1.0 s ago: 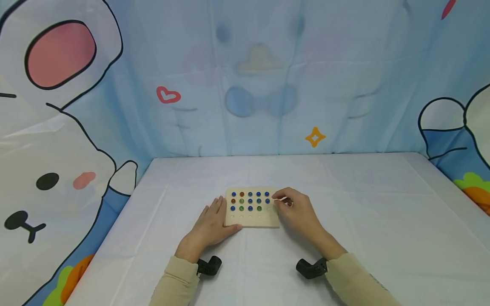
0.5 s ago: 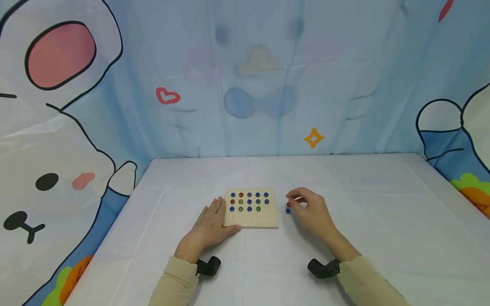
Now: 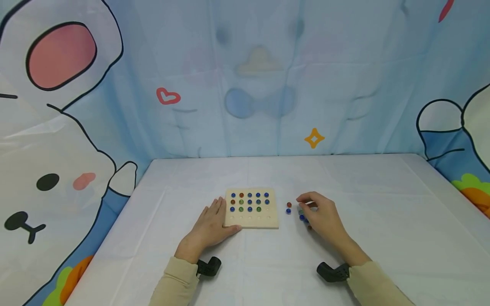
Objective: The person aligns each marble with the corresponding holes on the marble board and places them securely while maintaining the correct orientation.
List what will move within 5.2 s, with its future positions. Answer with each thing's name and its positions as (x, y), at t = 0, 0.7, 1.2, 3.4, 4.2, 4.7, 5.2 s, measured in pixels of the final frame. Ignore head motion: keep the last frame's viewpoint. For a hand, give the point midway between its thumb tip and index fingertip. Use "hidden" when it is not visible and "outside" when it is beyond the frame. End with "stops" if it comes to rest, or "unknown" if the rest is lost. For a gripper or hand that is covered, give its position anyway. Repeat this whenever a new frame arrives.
green glass marble: (300, 212) (300, 212) (300, 211) (272, 204) (267, 208) stops
right hand: (311, 201) (311, 207) (311, 208) (285, 202) (279, 205) (282, 203) (299, 199)

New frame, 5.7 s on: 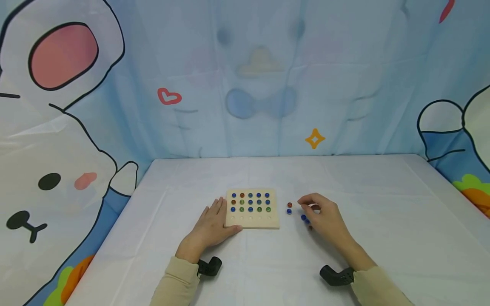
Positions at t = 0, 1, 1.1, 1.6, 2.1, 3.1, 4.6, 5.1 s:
red glass marble: (310, 227) (310, 227) (310, 227) (310, 228) (309, 227) (296, 215) (252, 212) (241, 214)
right hand: (313, 202) (324, 217) (323, 218) (319, 224) (319, 224) (307, 214) (266, 209) (254, 211)

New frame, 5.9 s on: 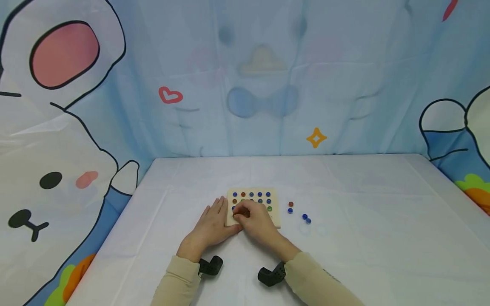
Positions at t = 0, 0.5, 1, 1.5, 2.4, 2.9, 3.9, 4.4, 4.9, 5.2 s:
right hand: (248, 213) (247, 214) (249, 214) (259, 212) (289, 206) (307, 205) (317, 210) stops

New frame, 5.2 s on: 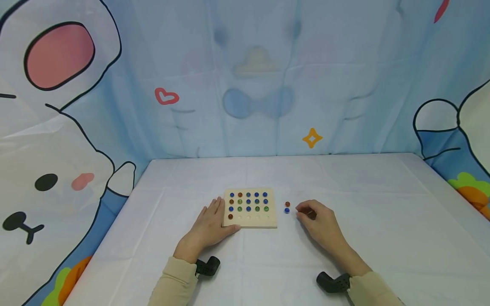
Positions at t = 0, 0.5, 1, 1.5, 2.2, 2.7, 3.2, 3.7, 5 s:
dark blue glass marble: (299, 212) (294, 210) (283, 209) (265, 209) (243, 213) (239, 216) stops
right hand: (309, 210) (305, 206) (295, 206) (277, 207) (256, 212) (251, 214) (251, 214) (253, 213) (289, 205)

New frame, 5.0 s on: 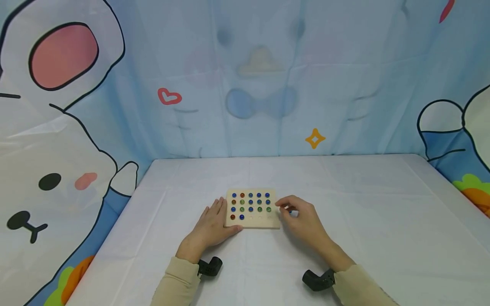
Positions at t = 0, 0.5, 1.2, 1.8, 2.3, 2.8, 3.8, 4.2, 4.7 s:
light blue glass marble: (307, 222) (307, 222) (307, 222) (307, 222) (306, 220) (304, 216) (283, 210) (272, 210) (259, 212)
right hand: (292, 206) (306, 206) (318, 213) (319, 217) (318, 218) (316, 214) (296, 207) (286, 208) (272, 210)

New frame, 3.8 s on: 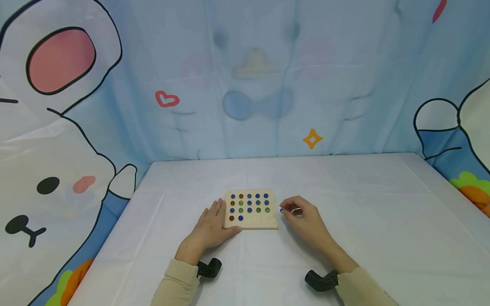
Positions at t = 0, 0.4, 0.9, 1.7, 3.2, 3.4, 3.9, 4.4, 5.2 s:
light blue glass marble: (282, 210) (271, 210) (257, 213) (249, 217) stops
right hand: (295, 207) (284, 208) (270, 210) (262, 216) (286, 205) (290, 205) (301, 204) (301, 207) (300, 210)

